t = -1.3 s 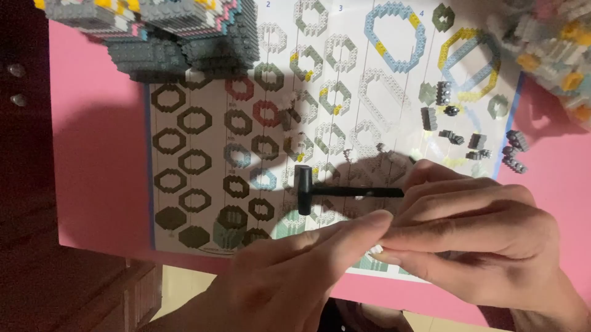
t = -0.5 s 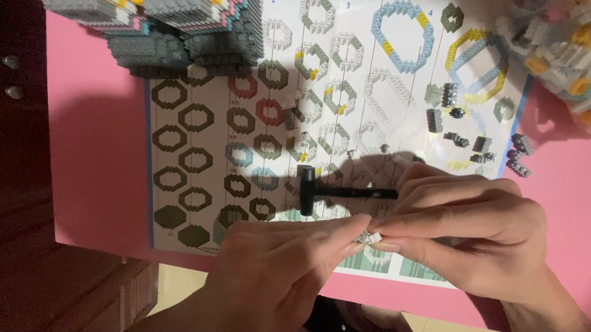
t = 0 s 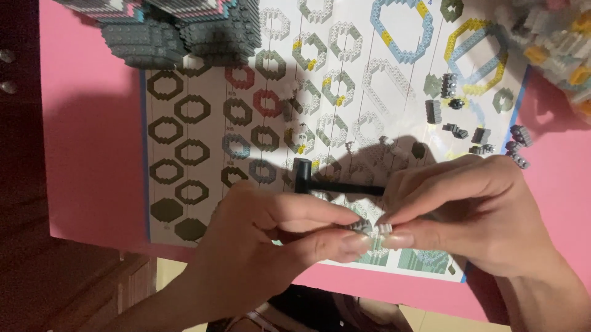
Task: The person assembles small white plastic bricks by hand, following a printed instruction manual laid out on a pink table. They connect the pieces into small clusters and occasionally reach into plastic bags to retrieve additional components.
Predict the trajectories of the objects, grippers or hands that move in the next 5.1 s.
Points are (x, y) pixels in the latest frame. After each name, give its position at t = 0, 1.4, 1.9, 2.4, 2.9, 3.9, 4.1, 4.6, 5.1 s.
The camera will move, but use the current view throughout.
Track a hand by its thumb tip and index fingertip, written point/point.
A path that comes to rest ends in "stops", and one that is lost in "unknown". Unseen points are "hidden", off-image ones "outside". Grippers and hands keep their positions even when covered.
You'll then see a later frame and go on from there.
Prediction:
small gray brick cluster: (363, 227) (362, 217) (359, 209) (358, 218) (364, 222) (374, 226) (378, 232) stops
small white brick: (384, 229) (377, 215) (409, 220) (411, 208) (405, 214) (404, 233) (409, 240) (402, 236) (403, 236)
left hand: (359, 237)/(362, 226) (357, 231)/(364, 220) (356, 226)/(362, 209) (354, 233)/(364, 211) (360, 238)/(367, 215) (363, 239)/(373, 215) (370, 243)/(377, 219) (369, 244)/(377, 220) (363, 244)/(377, 229)
right hand: (391, 243)/(384, 225) (391, 221)/(384, 216) (404, 230)/(414, 215) (413, 214)/(403, 191) (409, 228)/(407, 205) (413, 247)/(405, 224) (417, 249)/(409, 235) (407, 242)/(403, 226) (409, 240)/(407, 226)

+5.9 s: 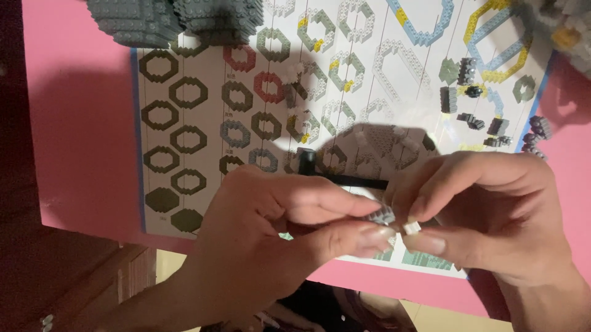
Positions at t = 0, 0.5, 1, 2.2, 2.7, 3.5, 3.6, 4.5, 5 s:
small gray brick cluster: (380, 217) (379, 219) (383, 227) (377, 243) (379, 248) (381, 247) (380, 247) (374, 234) (340, 232)
small white brick: (411, 227) (413, 220) (406, 227) (393, 242) (392, 246) (394, 248) (394, 249) (384, 235) (355, 233)
left hand: (376, 232)/(380, 200) (367, 231)/(383, 209) (368, 238)/(381, 219) (375, 256)/(393, 250) (374, 258)/(390, 248) (380, 261)/(393, 248) (381, 262)/(397, 253) (374, 246)/(382, 236) (332, 241)/(347, 228)
right hand: (412, 240)/(423, 218) (420, 227)/(417, 215) (414, 227)/(406, 222) (401, 242)/(401, 238) (402, 246)/(400, 240) (403, 248)/(398, 243) (404, 250)/(398, 243) (397, 238)/(388, 230) (358, 245)/(358, 229)

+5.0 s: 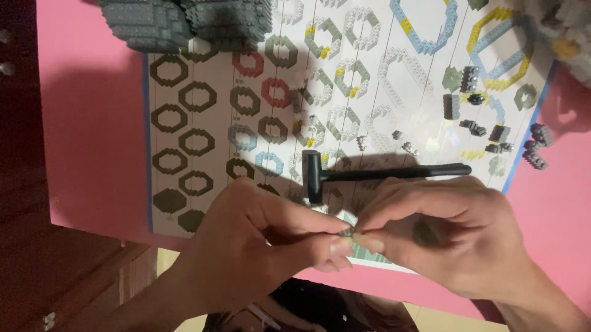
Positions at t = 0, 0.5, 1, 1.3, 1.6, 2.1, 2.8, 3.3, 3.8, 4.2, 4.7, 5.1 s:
small gray brick cluster: (346, 233) (325, 231) (346, 220) (364, 192) (400, 166) (372, 136) (380, 135) (390, 179) (393, 172) (396, 174) (393, 174) (390, 171)
small white brick: (360, 235) (334, 233) (362, 220) (384, 196) (417, 171) hidden hidden hidden hidden hidden hidden hidden
tiny white brick: (396, 135) (396, 135) (396, 135) hidden hidden hidden hidden (400, 174) stops
left hand: (339, 243)/(353, 230) (301, 239)/(326, 225) (337, 230)/(349, 202) (349, 207)/(372, 152) (384, 173)/(410, 142) (379, 114)/(409, 110) (376, 154)/(386, 133) (373, 200)/(391, 190) (373, 193)/(401, 180) (376, 189)/(406, 180) (377, 188)/(401, 185) (374, 184)/(400, 176)
right hand: (363, 246)/(364, 231) (349, 237)/(345, 228) (369, 236)/(376, 219) (380, 223)/(396, 187) (423, 188)/(429, 167) (406, 172)/(424, 147) (448, 150)/(448, 143) (416, 171)/(403, 169) (415, 165)/(402, 168) (416, 163)/(406, 171) (417, 167)/(407, 171) (416, 165)/(406, 177)

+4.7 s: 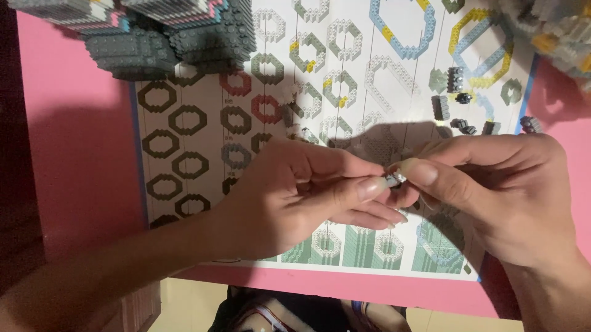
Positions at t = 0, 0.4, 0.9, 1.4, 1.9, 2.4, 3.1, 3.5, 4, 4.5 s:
small gray brick cluster: (392, 181) (388, 178) (386, 180) (386, 178) (383, 172) (383, 172) (382, 173) (382, 169) stops
tiny white brick: (401, 177) (400, 175) (398, 177) (400, 176) (400, 168) (399, 167) (399, 169) (398, 166) (398, 165) (394, 163)
left hand: (377, 196)/(400, 191) (373, 193)/(398, 182) (369, 193)/(394, 186) (370, 193)/(393, 195) (367, 187)/(392, 182) (365, 184)/(389, 184) (365, 184)/(390, 185) (365, 176)/(390, 181) (366, 179)/(392, 178) (366, 179)/(390, 169)
right hand: (414, 170)/(404, 175) (413, 169)/(404, 181) (409, 168)/(401, 181) (408, 163)/(402, 168) (411, 157)/(406, 171) (409, 156)/(404, 165) (411, 155)/(405, 169) (409, 153)/(407, 170) (409, 151)/(404, 169) (405, 150)/(402, 160)

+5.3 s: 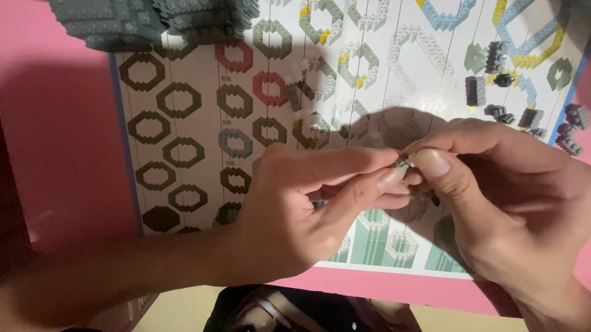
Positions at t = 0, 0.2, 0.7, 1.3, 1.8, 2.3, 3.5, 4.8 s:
small gray brick cluster: (402, 163) (401, 163) (405, 166) (408, 149) (409, 169) (444, 117) (472, 115) (449, 128)
tiny white brick: (410, 162) (409, 162) (412, 155) (417, 145) (426, 164) (461, 112) (485, 113) hidden
left hand: (383, 187)/(399, 150) (380, 187)/(392, 154) (381, 193)/(397, 161) (386, 178)/(410, 149) (409, 187)/(418, 93) (402, 143)/(409, 106) (349, 111)/(347, 4) (330, 124)/(386, 29)
right hand: (428, 152)/(421, 148) (426, 151)/(419, 153) (434, 160)/(431, 156) (459, 136)/(432, 139) (420, 180)/(428, 153) (438, 124)/(452, 113) (468, 118)/(483, 120) (425, 155)/(463, 109)

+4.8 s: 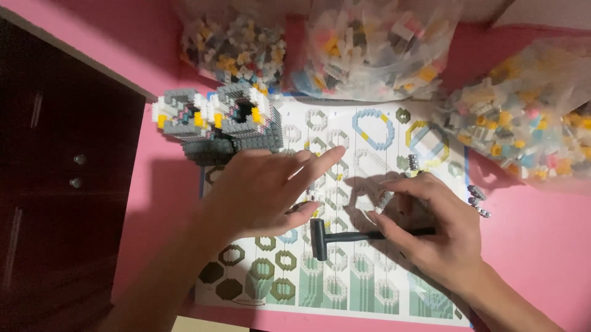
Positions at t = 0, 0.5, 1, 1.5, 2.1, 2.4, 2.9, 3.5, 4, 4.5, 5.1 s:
small gray brick cluster: (384, 199) (395, 192) (332, 182) (320, 171) (273, 149) (302, 164) (359, 227) (358, 224) (355, 224) stops
tiny white brick: hidden hidden (331, 174) (320, 163) (266, 137) (302, 157) (363, 224) (360, 220) (358, 221) stops
small white brick: hidden hidden hidden hidden (368, 206) (371, 210) (382, 223) (376, 224) (374, 222) (374, 224) (369, 228)
left hand: (321, 201)/(337, 154) (342, 209)/(341, 178) (338, 187)/(343, 197) (335, 181)/(337, 173) (265, 153)/(283, 155) (296, 173)/(312, 163) (356, 243)/(363, 231) (351, 242)/(362, 230) (352, 246)/(359, 225) (350, 242)/(362, 228) (347, 242)/(358, 227)
right hand: (375, 216)/(388, 188) (384, 209)/(401, 177) (361, 215)/(374, 176) (357, 218)/(367, 215) (372, 211)/(371, 201) (373, 218)/(378, 206) (388, 227)/(387, 214) (381, 228)/(379, 216) (377, 228)/(373, 213) (380, 224)/(373, 215) (379, 227)/(372, 218)

